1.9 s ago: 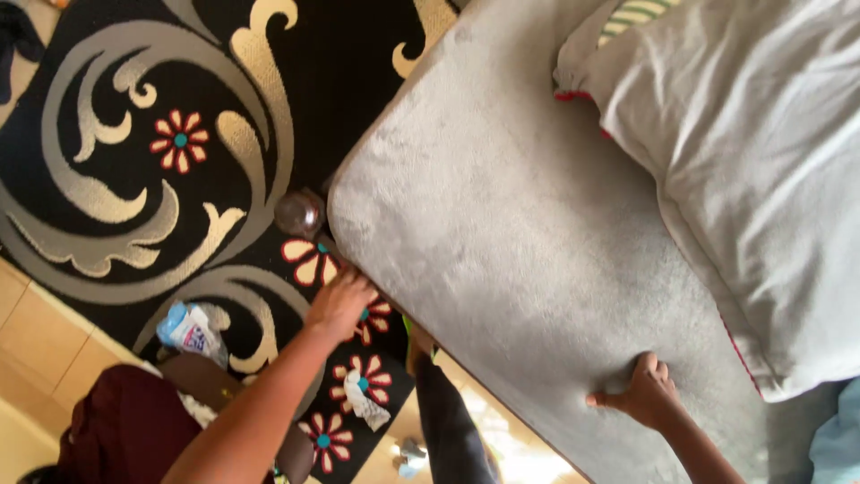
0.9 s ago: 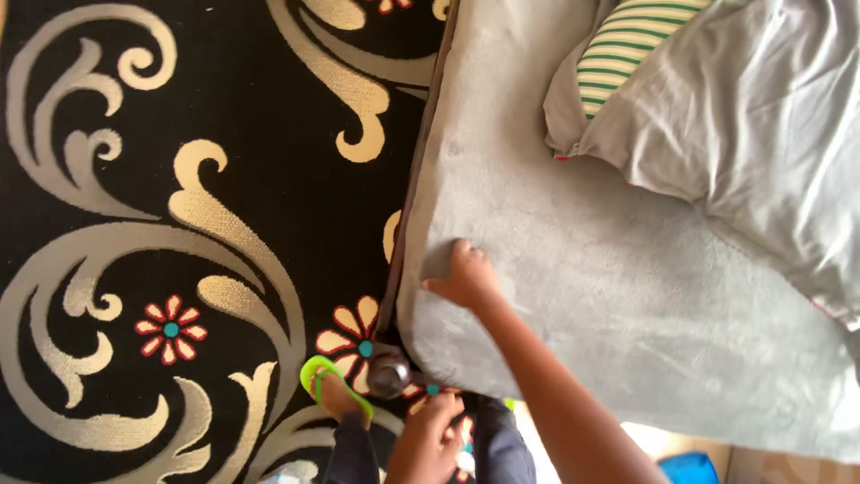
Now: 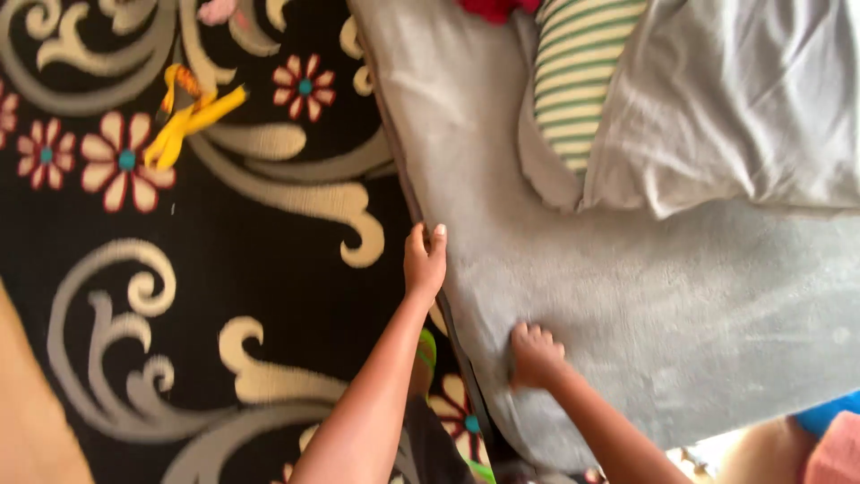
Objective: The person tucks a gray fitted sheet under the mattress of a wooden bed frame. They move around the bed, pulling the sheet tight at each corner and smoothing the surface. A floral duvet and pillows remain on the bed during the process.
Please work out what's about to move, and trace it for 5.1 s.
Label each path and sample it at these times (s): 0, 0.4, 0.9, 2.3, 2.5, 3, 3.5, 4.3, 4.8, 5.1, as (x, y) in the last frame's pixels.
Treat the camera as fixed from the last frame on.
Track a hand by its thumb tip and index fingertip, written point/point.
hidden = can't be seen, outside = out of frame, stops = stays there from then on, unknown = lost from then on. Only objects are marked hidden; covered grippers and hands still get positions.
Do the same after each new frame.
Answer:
gray fitted sheet: (605, 269) (593, 259) (550, 258) (583, 279) (568, 287) (577, 293) (605, 300) (649, 334) (601, 295) (579, 275)
left hand: (440, 231)/(431, 233) (424, 227)/(419, 243) (434, 178)/(418, 195) (504, 417)/(485, 424) (512, 430)/(503, 448) (510, 448)/(496, 456) (519, 436)/(516, 441) outside/(546, 473) (495, 446)/(503, 430) (487, 427)/(489, 414)
right hand: (512, 391)/(523, 334) (510, 379)/(522, 338) (460, 295)/(472, 302) (584, 472)/outside (580, 456)/(564, 477) (576, 445)/(558, 460) (582, 446)/(564, 460) outside outside/(552, 462) (535, 446)/(534, 432)

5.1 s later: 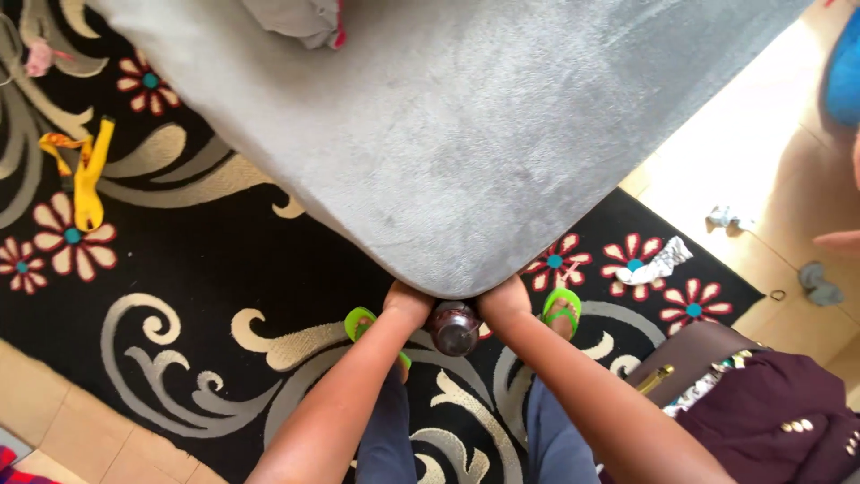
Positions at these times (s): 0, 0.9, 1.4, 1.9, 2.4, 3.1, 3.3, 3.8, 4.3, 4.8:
gray fitted sheet: (443, 94) (420, 86) (481, 66) (487, 68) (509, 68) (487, 47) (495, 51) (484, 51) (507, 45) (523, 30)
left hand: (429, 293)/(433, 281) (428, 290)/(433, 270) (474, 305)/(463, 292) (528, 270)/(528, 269) (520, 240)/(452, 206) (503, 237)/(435, 195) (505, 239)/(440, 211) (503, 239)/(436, 202) (498, 247)/(441, 223) (691, 225)/(653, 176)
right hand: (478, 287)/(479, 275) (548, 252)/(535, 230) (578, 258)/(584, 236) (622, 216)/(617, 238) (721, 150)/(721, 155) (551, 192)/(533, 129) outside (608, 219)/(582, 160) (673, 138)/(652, 86) (700, 99)/(686, 100)

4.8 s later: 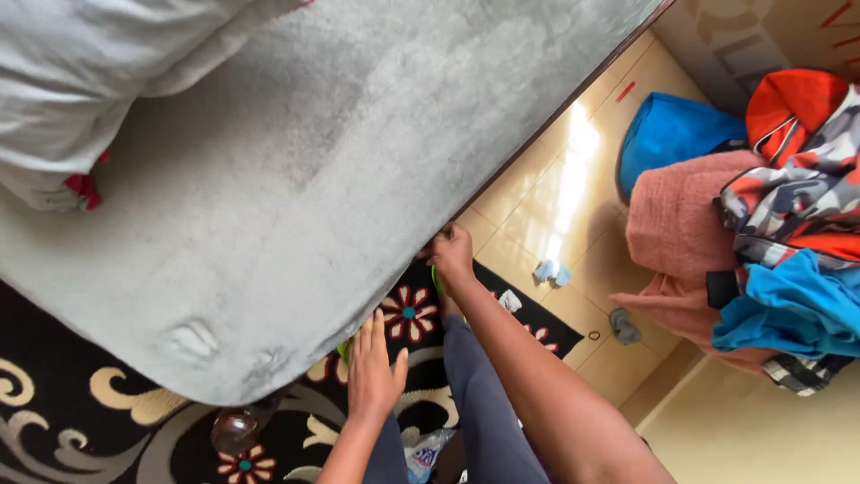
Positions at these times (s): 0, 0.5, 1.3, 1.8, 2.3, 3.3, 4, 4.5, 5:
gray fitted sheet: (255, 195) (248, 191) (266, 200) (266, 175) (262, 170) (249, 179) (258, 169) (348, 111) (390, 72)
left hand: (403, 354)/(374, 314) (404, 325)/(368, 284) (416, 341)/(395, 298) (416, 234)/(355, 215) (414, 231)/(351, 209) (414, 229)/(356, 206) (357, 179)/(357, 146) (396, 210)/(374, 183) (531, 109)/(506, 83)
right hand: (431, 237)/(424, 236) (417, 283)/(401, 261) (484, 230)/(475, 199) (483, 80)/(493, 44) (457, 240)/(430, 197) (456, 14)/outside (402, 199)/(398, 145) (614, 0)/outside (611, 84)/(608, 58)

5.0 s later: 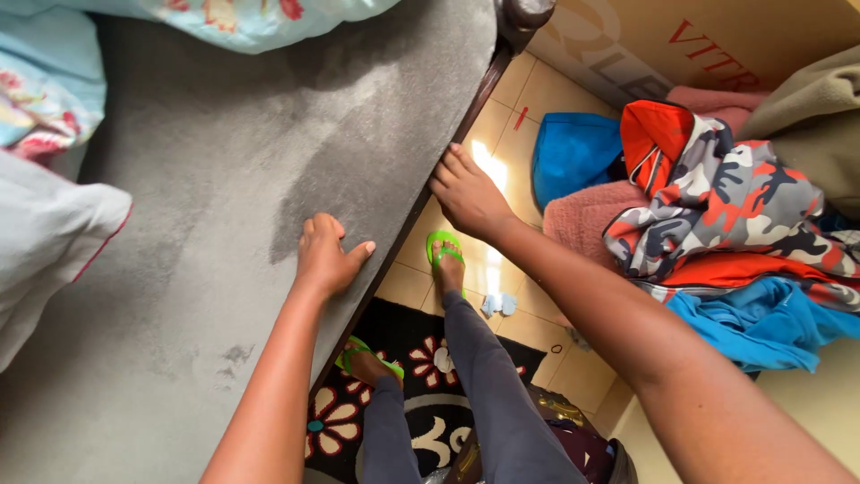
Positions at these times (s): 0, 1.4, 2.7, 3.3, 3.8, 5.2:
gray fitted sheet: (202, 282) (199, 325) (137, 397) (108, 420) (99, 429) (55, 475)
left hand: (369, 248)/(337, 232) (376, 250)/(340, 226) outside outside outside outside
right hand: (442, 200)/(433, 176) (422, 253)/(401, 209) outside outside/(153, 473) outside/(39, 474) outside

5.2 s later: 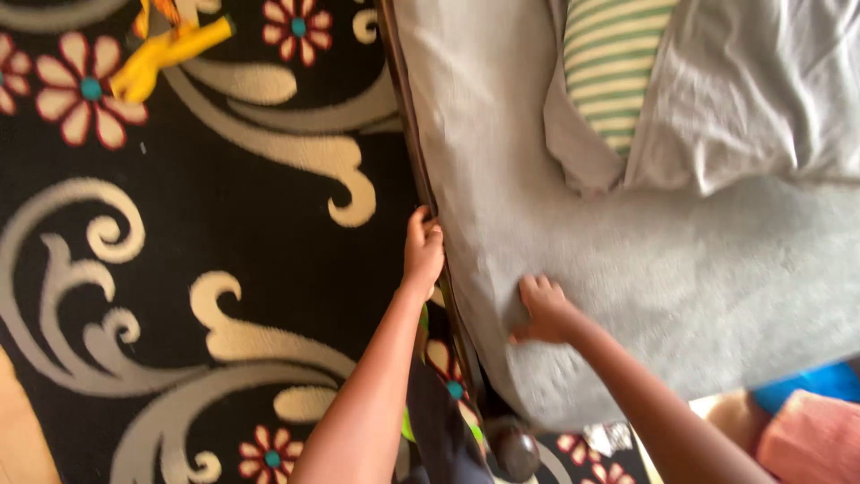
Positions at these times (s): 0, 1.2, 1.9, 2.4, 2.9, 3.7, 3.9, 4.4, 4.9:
gray fitted sheet: (618, 262) (566, 238) (565, 243) (562, 237) (562, 251) (553, 245) (556, 251) stops
left hand: (441, 228)/(440, 216) (432, 235)/(419, 250) (439, 257)/(447, 262) (395, 243)/(415, 245) (389, 220)/(420, 234) (387, 219)/(412, 240) (379, 235)/(400, 255) (376, 241)/(394, 250) (412, 240)/(425, 225)
right hand: (513, 341)/(520, 288) (461, 256)/(454, 241) (436, 293)/(435, 297) (419, 288)/(418, 289) (432, 276)/(433, 277) (441, 252)/(440, 250) (423, 277)/(423, 275) (421, 267)/(422, 265) (440, 258)/(440, 257)

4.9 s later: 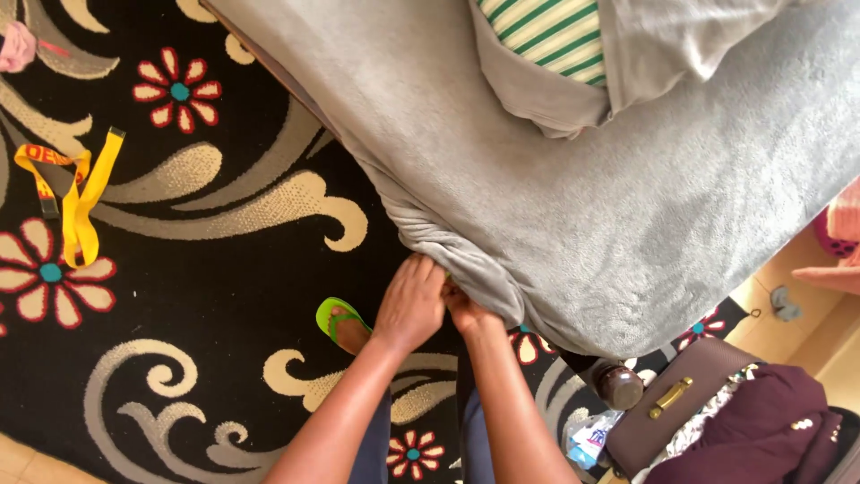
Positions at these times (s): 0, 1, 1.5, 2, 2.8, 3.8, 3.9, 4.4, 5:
gray fitted sheet: (578, 202) (591, 196) (591, 208) (592, 217) (575, 216) (591, 202) (593, 206) (594, 205) (602, 184)
left hand: (435, 289)/(439, 266) (447, 248)/(450, 224) (448, 242)/(453, 224) (425, 252)/(436, 226) (429, 215)/(439, 186) (361, 200)/(375, 160) (360, 204)/(377, 154) (372, 188)/(376, 157) (385, 88)/(383, 3)
right hand: (463, 261)/(462, 258) (441, 283)/(471, 243) (443, 265)/(451, 245) (442, 284)/(464, 247) (480, 326)/(505, 280) (398, 246)/(425, 189) (391, 241)/(422, 186) (387, 227)/(417, 188) (396, 231)/(423, 195)

